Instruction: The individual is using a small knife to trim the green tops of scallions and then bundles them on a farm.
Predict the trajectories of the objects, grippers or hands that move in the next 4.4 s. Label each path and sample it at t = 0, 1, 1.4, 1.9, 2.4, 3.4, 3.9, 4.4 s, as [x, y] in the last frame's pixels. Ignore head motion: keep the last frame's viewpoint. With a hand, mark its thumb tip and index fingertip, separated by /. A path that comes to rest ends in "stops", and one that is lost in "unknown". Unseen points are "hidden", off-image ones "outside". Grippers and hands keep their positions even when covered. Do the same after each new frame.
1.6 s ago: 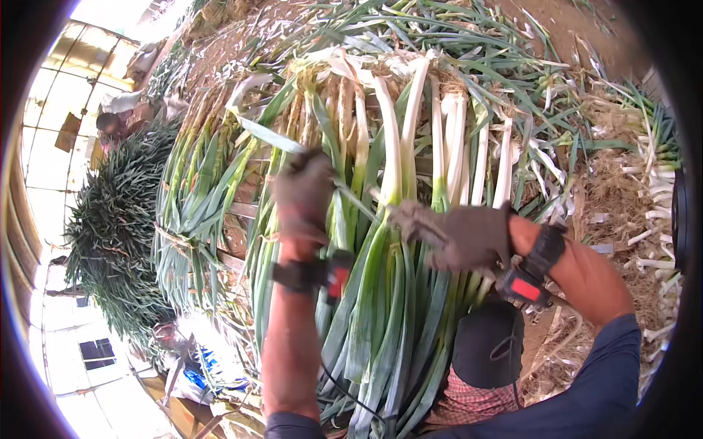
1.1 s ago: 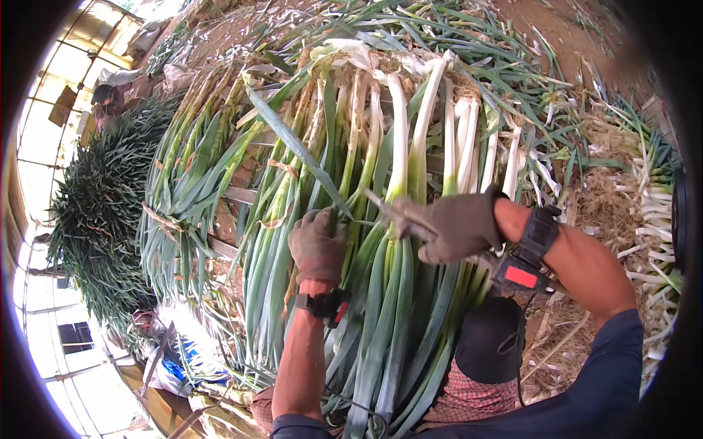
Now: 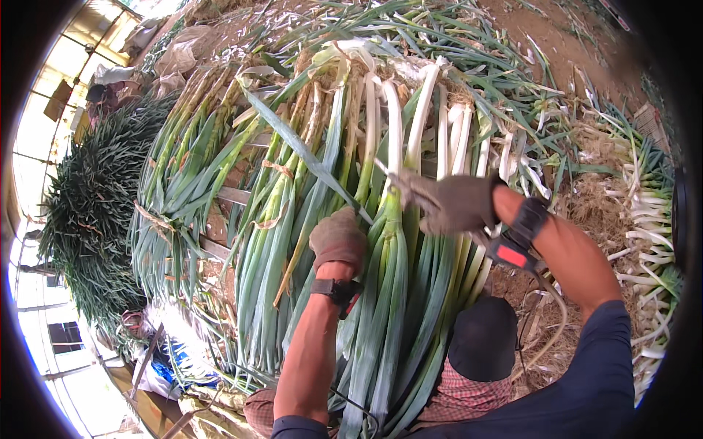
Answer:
metal air nozzle tool with hose: [413, 193] [397, 123] [423, 186] [450, 212] [410, 212] [396, 201] [389, 155] [390, 232]
scallion: [364, 187] [363, 177] [366, 173] [431, 222] [388, 200] stops
scallion: [392, 198] [392, 198] [392, 198] [445, 227] [414, 188] stops
scallion: hidden hidden hidden hidden [348, 183] [348, 192] [351, 186] [347, 198]
left hand: [352, 223]/[353, 219] [357, 208]/[356, 209] [361, 203]/[354, 204] [415, 264]/[405, 260] [347, 209]/[310, 182] [347, 220]/[335, 224] [358, 221]/[338, 215] [352, 228]/[337, 230]
right hand: [430, 231]/[408, 175] [416, 153]/[405, 129] [448, 228]/[430, 175] [476, 262]/[455, 195] [431, 255]/[409, 192] [417, 231]/[392, 179] [404, 186]/[389, 143] [409, 262]/[388, 209]

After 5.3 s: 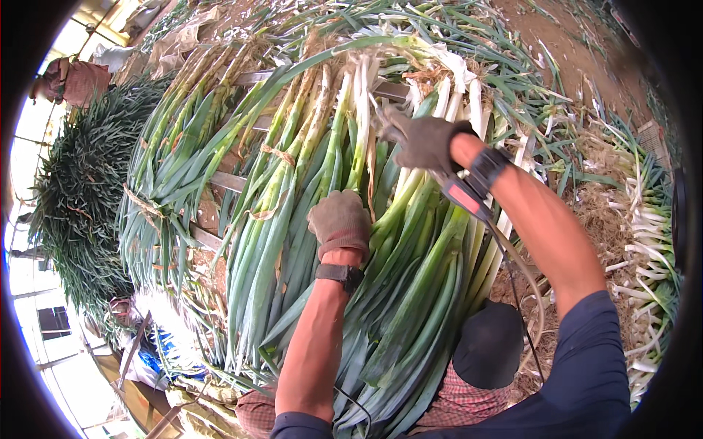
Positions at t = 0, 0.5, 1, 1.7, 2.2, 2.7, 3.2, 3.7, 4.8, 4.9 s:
metal air nozzle tool with hose: [391, 130] [440, 221] [446, 202] [442, 209] [429, 209] [375, 197] [356, 114] [375, 131] [413, 211] [448, 198]
scallion: [356, 176] [383, 181] [412, 191] [412, 191] [412, 191] hidden hidden hidden hidden hidden
scallion: [336, 137] [336, 137] [336, 137] [336, 137] [336, 137] [332, 146] [339, 139] [345, 167] [357, 181] [366, 186]
long loose scallion leaf: [422, 127] [422, 127] [422, 127] [417, 96] [389, 84] stops
left hand: [354, 209]/[350, 211] [375, 225]/[361, 220] [383, 209]/[353, 196] [346, 141]/[342, 141] [355, 169]/[332, 167] [358, 189]/[352, 183] [344, 163]/[328, 161] [351, 205]/[334, 205] [359, 222]/[352, 221] [373, 230]/[362, 228]
right hand: [407, 156]/[397, 111] [463, 266]/[441, 193] [465, 242]/[449, 182] [461, 248]/[446, 189] [450, 253]/[435, 192] [388, 224]/[373, 161] [365, 144]/[357, 102] [386, 164]/[380, 114] [435, 238]/[408, 174] [457, 253]/[429, 179]

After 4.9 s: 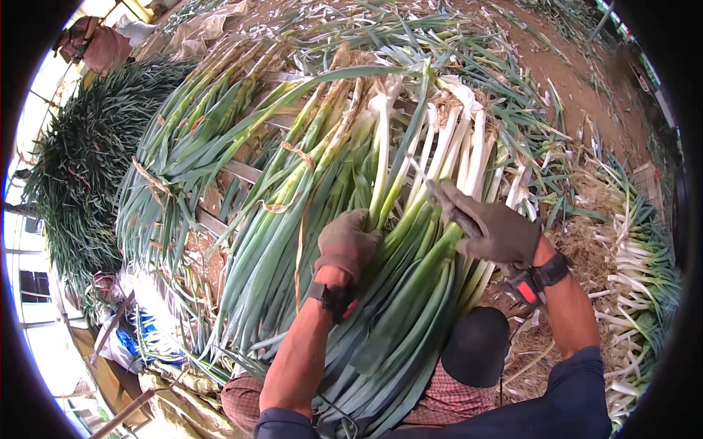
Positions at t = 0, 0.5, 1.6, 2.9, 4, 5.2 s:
metal air nozzle tool with hose: [453, 210] [420, 135] [442, 203] [422, 210] [409, 215] [425, 151]
scallion: [378, 192] [394, 209] [402, 205] [392, 208] stops
scallion: hidden hidden [375, 155] [377, 159] [373, 178] [379, 190]
left hand: [378, 234]/[368, 231] [389, 253]/[382, 243] [395, 238]/[391, 234] [373, 195]/[365, 192] [371, 218]/[352, 208] [373, 224]/[360, 221]
right hand: [456, 258]/[436, 192] [423, 161]/[426, 117] [446, 252]/[432, 188] [431, 248]/[418, 190] [415, 261]/[407, 232] [421, 185]/[427, 140]

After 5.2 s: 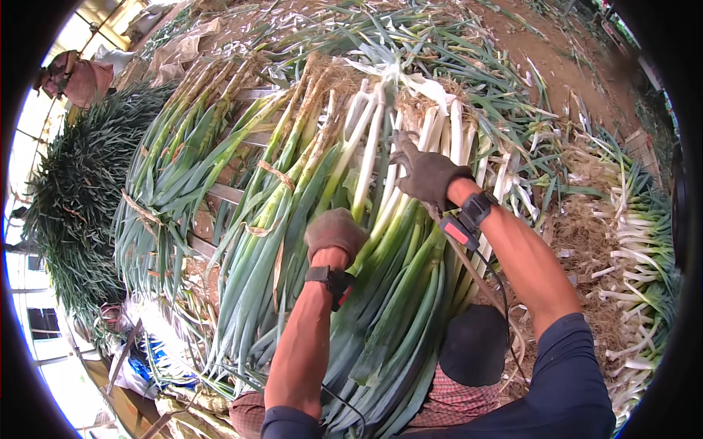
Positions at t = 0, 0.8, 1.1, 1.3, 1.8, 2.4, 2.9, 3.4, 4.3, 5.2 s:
metal air nozzle tool with hose: [402, 151] [364, 220] [372, 151] [377, 151] [394, 225] [396, 221] [405, 233] [408, 217] [341, 253] [362, 247]
scallion: [360, 198] [349, 200] [349, 200] [349, 200] [367, 219] [357, 207] stops
scallion: [335, 181] [326, 196] [331, 191] [334, 191] [354, 208] [354, 187] [354, 187] [363, 170] [344, 202] [344, 202]
scallion: hidden hidden hidden hidden hidden hidden hidden [330, 158] [302, 185] [327, 176]
left hand: [359, 231]/[346, 230] [315, 229]/[311, 227] [328, 222]/[314, 220] [332, 227]/[314, 225] [356, 266]/[346, 261] [357, 240]/[338, 228] [353, 204]/[328, 212] [352, 195]/[350, 191] [304, 249]/[298, 235] [295, 176]/[282, 166]
right hand: [401, 187]/[403, 140] [364, 263]/[362, 201] [366, 176]/[374, 132] [376, 172]/[377, 130] [412, 264]/[392, 200] [407, 260]/[398, 197] [415, 278]/[406, 211] [417, 256]/[405, 202] [363, 283]/[345, 232] [383, 276]/[370, 229]

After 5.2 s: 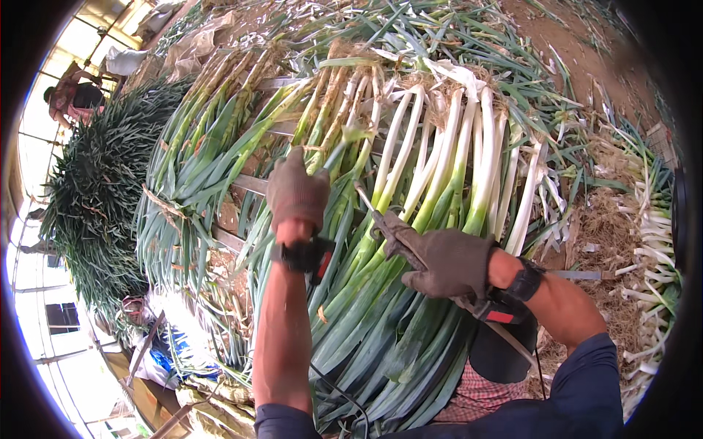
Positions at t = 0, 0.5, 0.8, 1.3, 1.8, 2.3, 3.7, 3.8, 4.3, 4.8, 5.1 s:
metal air nozzle tool with hose: [395, 239] [393, 160] [393, 116] [404, 232] [398, 198] [403, 159] [357, 154] [357, 136] [370, 145] [403, 214] [408, 209]
scallion: [358, 165] [359, 161] [360, 161] [351, 173] [349, 177] [354, 181] [372, 203] [372, 203] [372, 203] hidden hidden
scallion: hidden hidden hidden [327, 153] [327, 153] [327, 153] [312, 168] [313, 166] [317, 167] [355, 176] [379, 190]
left hand: [324, 165]/[310, 155] [354, 200]/[352, 195] [349, 197]/[345, 186] [345, 203]/[341, 188] [346, 206]/[336, 191] [353, 209]/[346, 198] [315, 194]/[299, 180] [315, 194]/[300, 179] [317, 200]/[307, 190] [357, 220]/[351, 199] [405, 254]/[401, 231]
right hand: [416, 269]/[403, 220] [406, 190]/[395, 144] [402, 139]/[395, 106] [418, 264]/[394, 195] [408, 237]/[400, 175] [406, 190]/[398, 138] [349, 184]/[359, 132] [357, 163]/[363, 116] [378, 177]/[373, 126] [423, 250]/[403, 176] [415, 254]/[406, 190]

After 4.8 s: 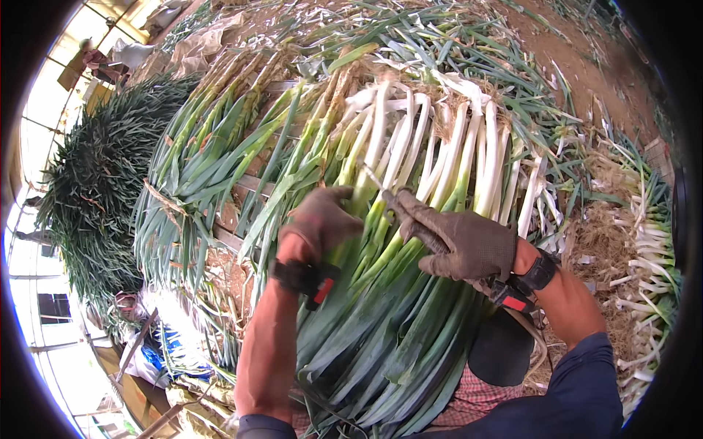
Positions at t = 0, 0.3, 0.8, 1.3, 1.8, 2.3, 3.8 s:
metal air nozzle tool with hose: [410, 221] [413, 215] [403, 183] [410, 149] [405, 198] [393, 185] [426, 214]
scallion: [365, 181] [386, 197] [379, 199] [379, 199] [379, 199] hidden hidden
scallion: [347, 172] [347, 172] [351, 183] [350, 190] [358, 197] [388, 210] [380, 206]
left hand: [363, 225]/[357, 204] [407, 260]/[404, 238] [344, 220]/[343, 209] [345, 223]/[333, 217] [355, 226]/[342, 227] [379, 235]/[370, 241] [354, 198]/[350, 201]
right hand: [427, 256]/[411, 183] [420, 260]/[411, 197] [402, 218]/[402, 174] [402, 180]/[408, 134] [408, 232]/[402, 173] [409, 219]/[392, 177] [435, 250]/[424, 192]

